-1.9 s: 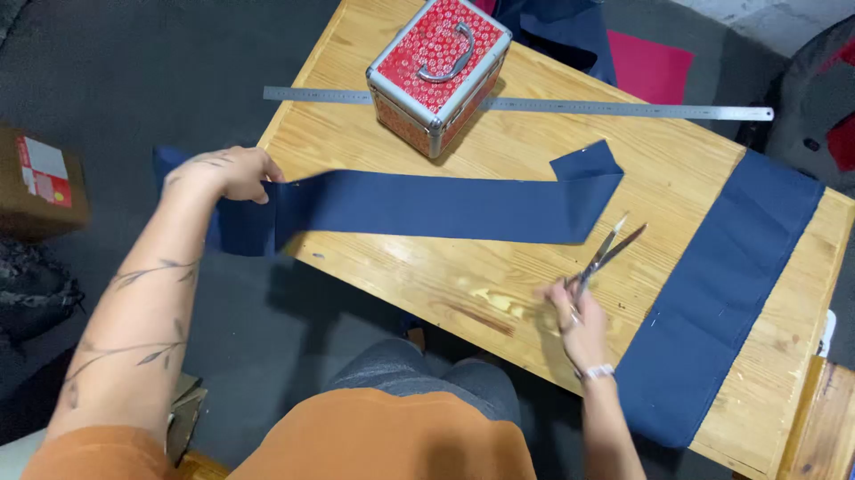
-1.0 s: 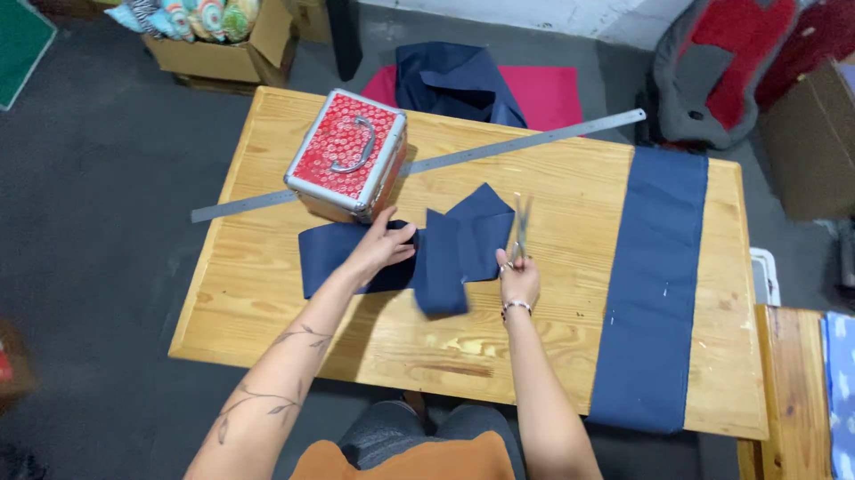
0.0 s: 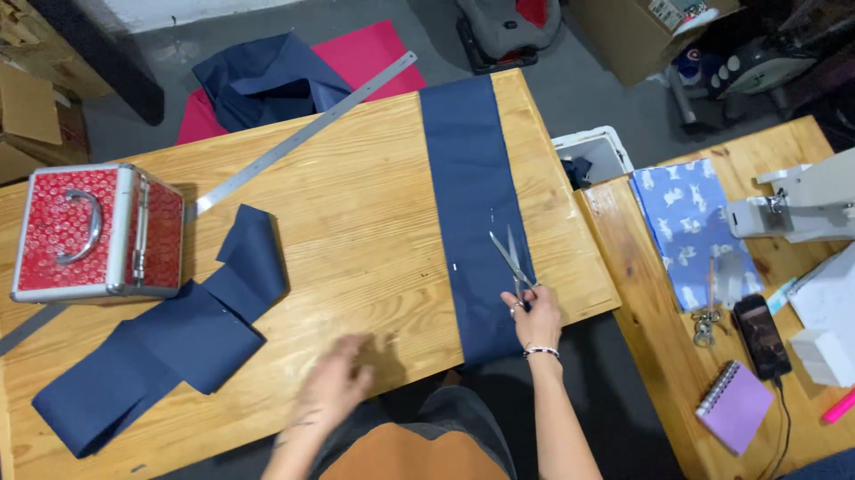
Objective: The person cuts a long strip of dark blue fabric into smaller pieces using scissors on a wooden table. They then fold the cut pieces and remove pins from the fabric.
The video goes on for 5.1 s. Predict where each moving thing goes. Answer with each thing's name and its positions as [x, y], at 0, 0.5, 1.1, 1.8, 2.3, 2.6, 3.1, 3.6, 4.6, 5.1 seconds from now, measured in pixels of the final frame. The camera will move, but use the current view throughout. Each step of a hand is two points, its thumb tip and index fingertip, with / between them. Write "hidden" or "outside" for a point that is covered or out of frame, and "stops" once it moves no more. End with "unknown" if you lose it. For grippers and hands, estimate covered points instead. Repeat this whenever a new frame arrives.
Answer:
metal scissors: [516, 272] [511, 267] [487, 259] [507, 299] [521, 326] [534, 392] [507, 412] [509, 409] [504, 409] [502, 402]
wide pinned dark blue fabric strip: [477, 216] [471, 218] [450, 230] [458, 230] [461, 263] [463, 284] [462, 306] stops
left hand: [365, 370]/[371, 338] [474, 366]/[461, 328] [438, 341]/[429, 340] [457, 321]/[451, 322] [477, 363]/[476, 373] [489, 364]/[483, 375] [490, 369]/[481, 376] [489, 368]/[480, 380] stops
right hand: [506, 295]/[527, 301] [502, 293]/[524, 296] [481, 281]/[495, 283] [502, 332]/[518, 324] [503, 339]/[520, 351] [517, 423]/[535, 425] [496, 446]/[508, 455] [501, 446]/[512, 455] [493, 440]/[504, 456] [491, 431]/[498, 445]

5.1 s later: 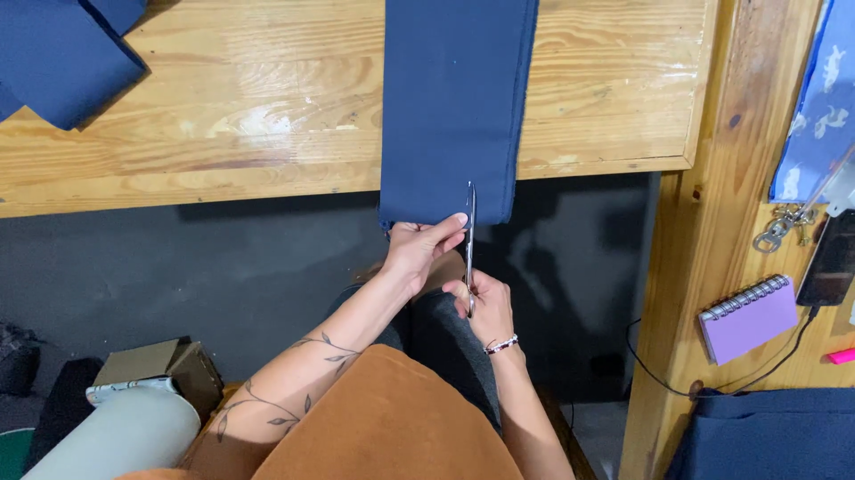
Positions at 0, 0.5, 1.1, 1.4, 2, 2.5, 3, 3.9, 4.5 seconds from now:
metal scissors: [470, 252] [468, 244] [468, 242] [469, 235] [475, 224] [476, 216] [472, 222] [473, 205] [475, 203]
left hand: [467, 217]/[454, 225] [450, 202]/[432, 206] [450, 209]/[429, 208] [449, 222]/[428, 224] [455, 230]/[435, 231] [460, 243]/[432, 227] [452, 254]/[424, 231] [448, 274]/[422, 246] [443, 281]/[428, 251]
right hand: [445, 280]/[448, 295] [442, 273]/[447, 290] [442, 268]/[452, 294] [442, 260]/[451, 286] [444, 250]/[457, 282] [449, 245]/[463, 274] [444, 249]/[458, 280] [444, 234]/[461, 257] [447, 228]/[460, 249]

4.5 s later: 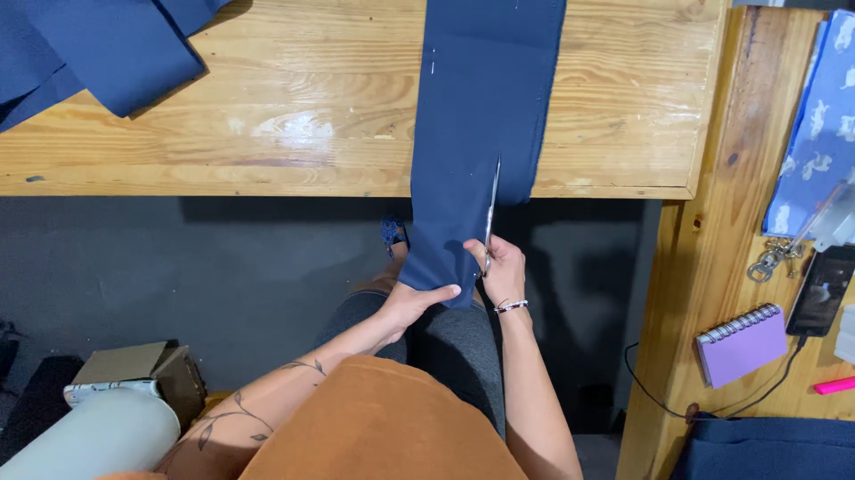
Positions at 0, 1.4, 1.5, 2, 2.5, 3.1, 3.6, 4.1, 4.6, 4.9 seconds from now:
metal scissors: [490, 219] [489, 242] [492, 234] [485, 214] stops
wide pinned dark blue fabric strip: [478, 144] [479, 97] stops
left hand: [459, 289]/[443, 261] [466, 129]/[466, 68] [467, 135]/[466, 68] [466, 129]/[467, 67] [466, 132]/[466, 67] [461, 119]/[464, 71] [454, 112]/[459, 76] [454, 113]/[459, 81] [458, 111]/[458, 91] [459, 113]/[468, 75]
right hand: [462, 240]/[473, 262] [479, 270]/[488, 287] [484, 259]/[491, 283] [458, 246]/[502, 257] [460, 239]/[475, 255] [459, 247]/[465, 262] [459, 252]/[474, 273] [460, 245]/[471, 267] [462, 239]/[465, 255] [457, 245]/[471, 267]

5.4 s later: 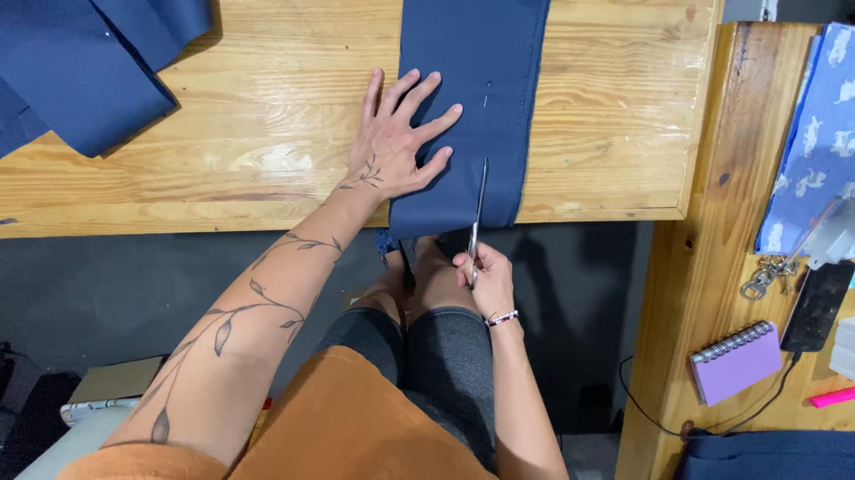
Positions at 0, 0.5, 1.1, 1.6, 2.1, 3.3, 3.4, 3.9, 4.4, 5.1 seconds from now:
metal scissors: [477, 224] [471, 235] [474, 229] [476, 225] [470, 235] [476, 221] [476, 221] [479, 208] [478, 201] [478, 184]
wide pinned dark blue fabric strip: [468, 117] [465, 118] [463, 120] [464, 124] [461, 124] [467, 120] [467, 120] [467, 104] [468, 79] [470, 57]
left hand: [450, 147]/[462, 108] [441, 132]/[456, 98] [440, 150]/[449, 98] [438, 150]/[447, 119] [444, 148]/[448, 94] [449, 170]/[450, 115] [451, 169]/[450, 114] [448, 160]/[445, 119] [443, 153]/[445, 119] [444, 146]/[442, 114]
right hand: [462, 260]/[457, 266] [445, 264]/[452, 281] [448, 258]/[462, 281] [455, 255]/[458, 271] [445, 261]/[450, 278] [450, 248]/[453, 266] [449, 248]/[454, 269] [457, 231]/[459, 260] [451, 223]/[458, 256] [449, 205]/[459, 239]

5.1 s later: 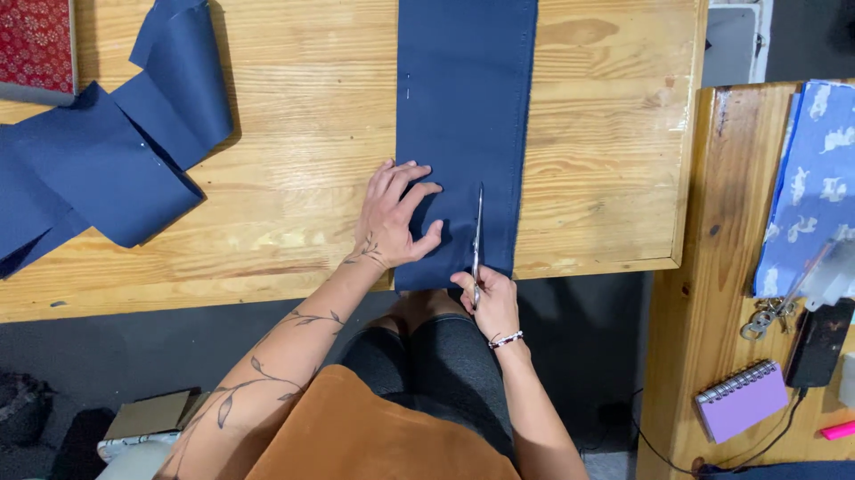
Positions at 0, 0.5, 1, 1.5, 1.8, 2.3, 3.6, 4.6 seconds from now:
metal scissors: [477, 248] [478, 247] [479, 227] [481, 218] [483, 211] [483, 198] [490, 215] [486, 215]
left hand: [442, 223]/[440, 193] [460, 117]/[470, 72] [462, 120]/[472, 74] [462, 117]/[472, 72] [463, 117]/[472, 71] [462, 117]/[472, 72] [456, 147]/[475, 114] [451, 178]/[459, 149]
right hand: [450, 270]/[462, 300] [459, 276]/[460, 290] [457, 257]/[460, 274] [461, 245]/[461, 260] [460, 236]/[467, 255] [462, 222]/[469, 239] [463, 236]/[475, 266] [461, 240]/[474, 270]

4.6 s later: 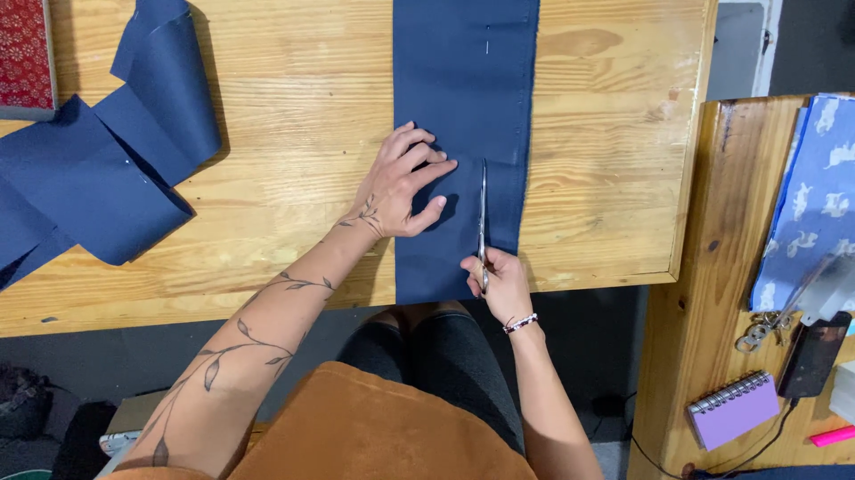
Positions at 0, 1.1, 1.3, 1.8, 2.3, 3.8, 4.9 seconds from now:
metal scissors: [482, 229] [480, 238] [480, 230] [478, 236] [474, 242] [473, 245] [472, 237]
left hand: [446, 198]/[455, 167] [470, 142]/[490, 98] [468, 149]/[480, 99] [465, 157]/[474, 107] [459, 184]/[470, 137] [459, 222]/[468, 175] [460, 168]/[476, 124]
right hand: [457, 256]/[470, 285] [457, 266]/[459, 283] [457, 257]/[464, 274] [455, 262]/[459, 282] [447, 263]/[460, 297] [444, 268]/[460, 303] [445, 265]/[459, 295]

